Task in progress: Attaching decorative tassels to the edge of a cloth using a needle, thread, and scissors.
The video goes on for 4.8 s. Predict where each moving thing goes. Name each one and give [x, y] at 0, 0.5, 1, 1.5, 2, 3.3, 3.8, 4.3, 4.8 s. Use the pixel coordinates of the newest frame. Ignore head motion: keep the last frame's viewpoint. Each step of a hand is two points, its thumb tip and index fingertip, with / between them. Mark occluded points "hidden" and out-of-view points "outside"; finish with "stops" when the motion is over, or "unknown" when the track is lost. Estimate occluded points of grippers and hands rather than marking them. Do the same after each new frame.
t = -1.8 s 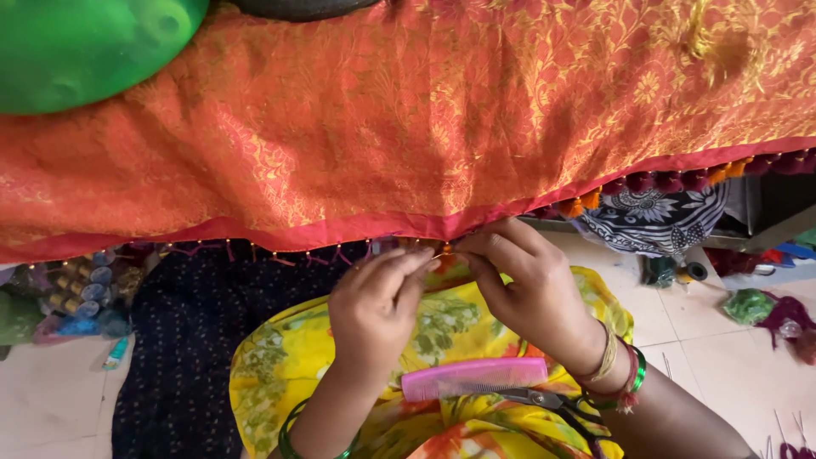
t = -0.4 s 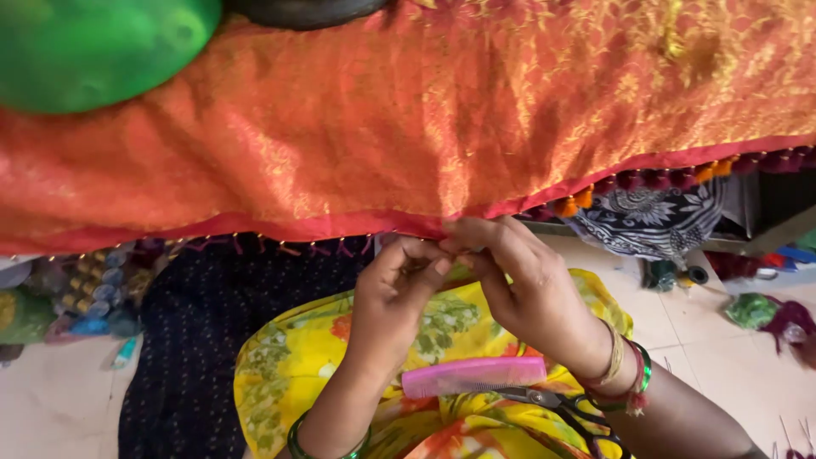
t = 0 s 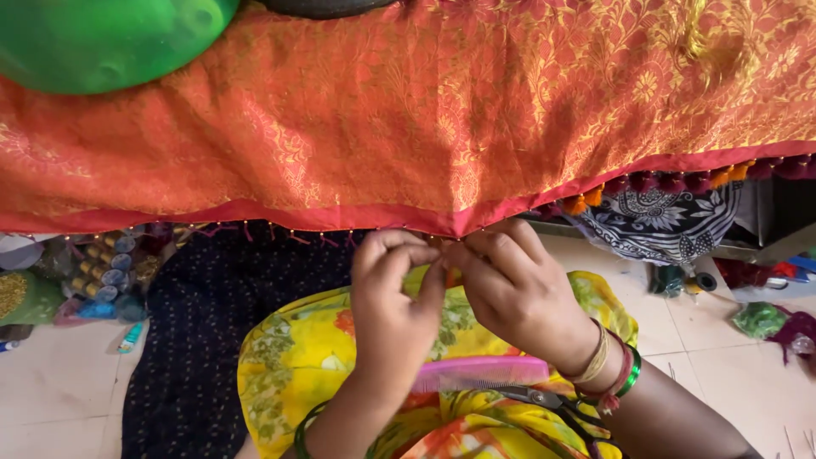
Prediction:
black-handled scissors: [544, 399] [544, 399] [544, 399] [544, 399] [544, 399] [578, 368] [549, 317] [714, 311] [762, 269]
orange thread tassel: [453, 273] [454, 297] [484, 272] [468, 272] [458, 249] [431, 211] [422, 221] [430, 213] [430, 213]
left hand: [440, 259]/[434, 257] [461, 269]/[457, 263] [449, 249]/[438, 252] [435, 244]/[430, 247] [451, 269]/[450, 267] [424, 215]/[415, 221] [411, 229]/[406, 234] [489, 232]/[490, 223] [576, 186]/[570, 169]
right hand: [471, 267]/[450, 250] [488, 283]/[475, 255] [507, 253]/[507, 254] [493, 260]/[493, 265] [486, 325]/[479, 322] [602, 421]/[607, 410] [564, 358]/[586, 352] [698, 362]/[718, 346] [770, 338]/outside

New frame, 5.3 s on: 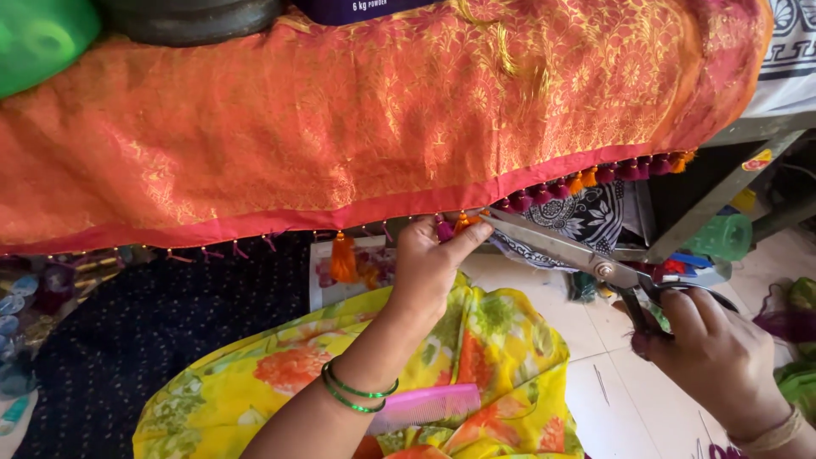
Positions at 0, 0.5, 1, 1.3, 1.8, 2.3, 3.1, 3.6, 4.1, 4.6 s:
black-handled scissors: [607, 270] [615, 267] [606, 272] [616, 270] [632, 269] [598, 292] [470, 298] [385, 277] [351, 280] [390, 291]
orange thread tassel: [342, 258] [342, 258] [342, 258] [342, 258] [342, 258] [342, 258] [319, 267] [312, 266] [311, 270] [329, 255]
left hand: [484, 228]/[477, 218] [483, 227]/[476, 212] [483, 229]/[477, 216] [483, 228]/[477, 213] [481, 200]/[467, 200] [389, 279]/[388, 286] [345, 250]/[357, 250] [341, 262]/[352, 260] [339, 266]/[350, 262] [336, 265]/[348, 268]
right hand: [637, 337]/[668, 307] [637, 333]/[667, 309] [633, 339]/[666, 314] [639, 335]/[668, 305] [656, 339]/[682, 310] [638, 356]/[647, 320] [515, 344]/[536, 307] [445, 320]/[478, 282] [418, 324]/[445, 273] [456, 323]/[478, 296]

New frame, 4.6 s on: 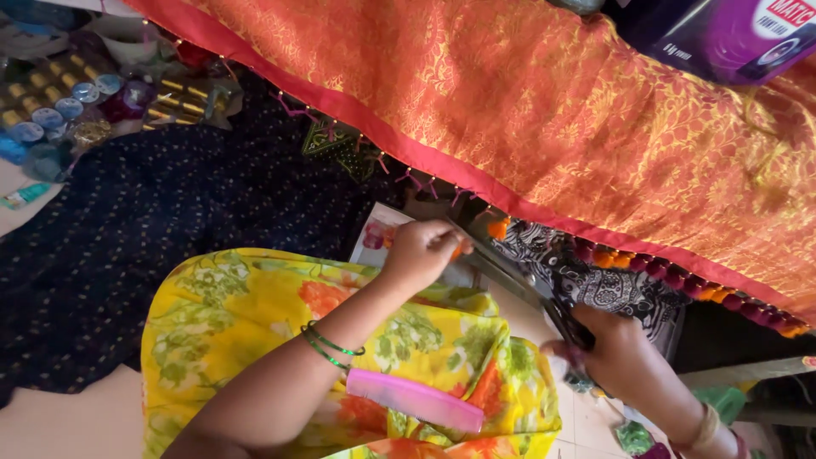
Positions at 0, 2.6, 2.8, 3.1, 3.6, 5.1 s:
black-handled scissors: [533, 291] [474, 430] stops
pink comb: [416, 400] [416, 400] [416, 400] [416, 400] [416, 400] [522, 420]
orange thread tassel: hidden [540, 300] [521, 300] [514, 315] [501, 346] [548, 409]
sewing needle: hidden [559, 311] [567, 314] hidden hidden [548, 425]
right hand: [549, 348]/[579, 335] [564, 316]/[569, 310] [577, 319]/[579, 311] [541, 356]/[544, 345] [531, 353]/[539, 346] outside

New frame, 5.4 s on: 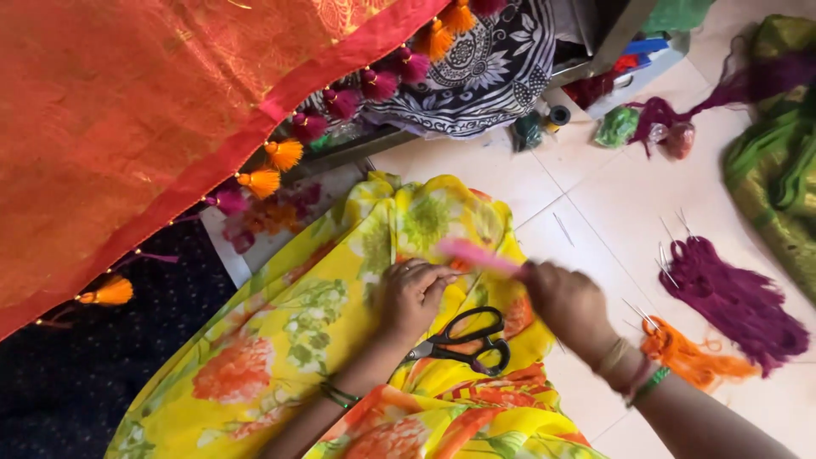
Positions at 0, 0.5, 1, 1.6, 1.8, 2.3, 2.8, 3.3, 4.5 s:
pink comb: [485, 258] [474, 263] [474, 242] [500, 212] [447, 257] outside stops
orange thread tassel: [460, 265] [458, 254] [453, 261] [442, 264] [404, 276] [376, 284] [335, 297] [323, 295] hidden
left hand: [451, 277]/[452, 275] [440, 278]/[445, 277] [437, 279]/[438, 277] [430, 278]/[429, 276] [386, 263]/[385, 258] [353, 330]/[324, 285] [246, 285]/[221, 259] [235, 259]/[238, 246] [247, 326]/[246, 316]
right hand: [523, 276]/[532, 270] [526, 274]/[530, 272] [510, 268]/[524, 266] [528, 238]/[547, 239] [510, 263]/[514, 258] [336, 309]/[325, 302] [345, 255]/[339, 255] [342, 262]/[331, 260] [277, 285]/[243, 285]

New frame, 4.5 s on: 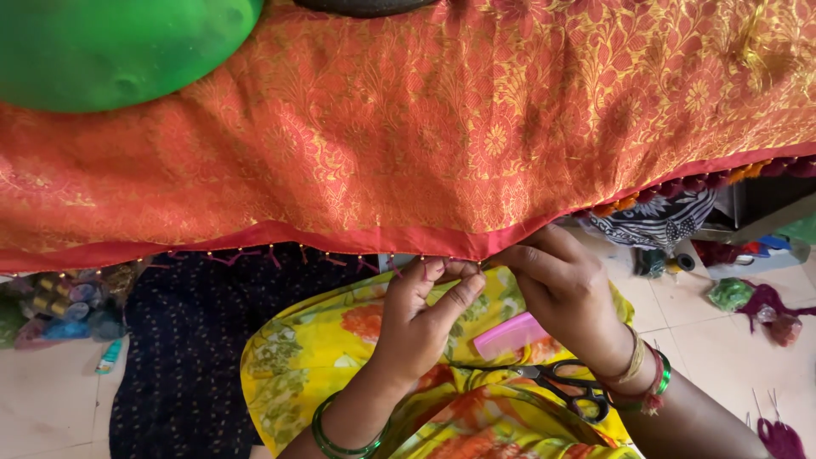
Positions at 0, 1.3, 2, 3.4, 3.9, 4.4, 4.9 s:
orange thread tassel: hidden hidden hidden [477, 288] [503, 285] [480, 288] [512, 241]
left hand: [475, 283]/[474, 276] [476, 286]/[474, 281] [478, 289]/[473, 281] [466, 275]/[465, 237] [491, 272]/[505, 267] [478, 248]/[502, 259] [488, 252]/[505, 255]
right hand: [515, 264]/[502, 252] [514, 262]/[504, 255] [514, 264]/[502, 256] [534, 262]/[529, 259] [536, 261]/[532, 255] [527, 247]/[532, 259] [576, 227]/[588, 226]

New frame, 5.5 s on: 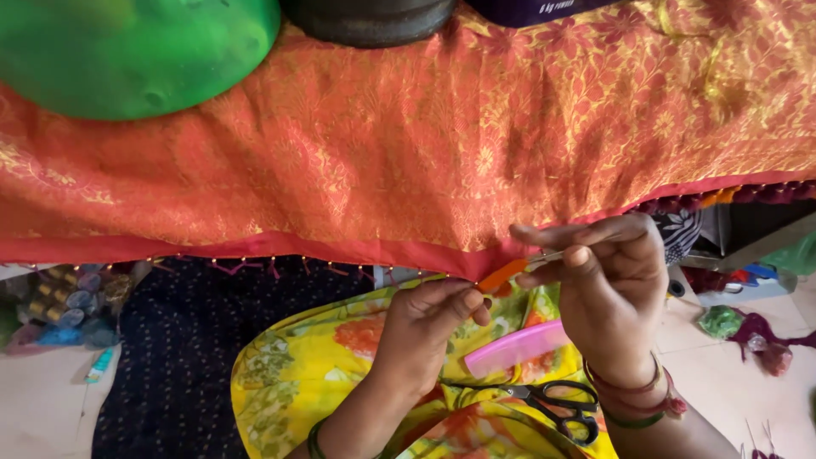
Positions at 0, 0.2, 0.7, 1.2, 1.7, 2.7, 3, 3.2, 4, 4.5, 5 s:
orange thread tassel: [501, 275] [494, 275] [462, 290] [459, 283] [467, 284] [457, 293] [454, 289] [451, 286] [476, 290] [460, 287] [460, 284]
sewing needle: [546, 258] [540, 261] hidden hidden hidden [459, 337] hidden hidden hidden hidden hidden
left hand: [474, 298]/[481, 294] [475, 302]/[487, 297] [453, 286]/[468, 297] [446, 288]/[443, 262] [456, 263]/[461, 256] [447, 276]/[450, 265] [450, 283]/[467, 288] [446, 286]/[465, 280] [464, 279]/[471, 274] [454, 277]/[461, 272] [451, 276]/[458, 269]
right hand: [581, 245]/[586, 238] [575, 253]/[572, 249] [465, 394]/[475, 355] [469, 273]/[458, 281] [487, 309]/[470, 317] [469, 363]/[462, 364] [469, 333]/[469, 313] [468, 277]/[458, 271] [490, 302]/[487, 301] [758, 144]/[759, 136] [752, 161]/[752, 159]

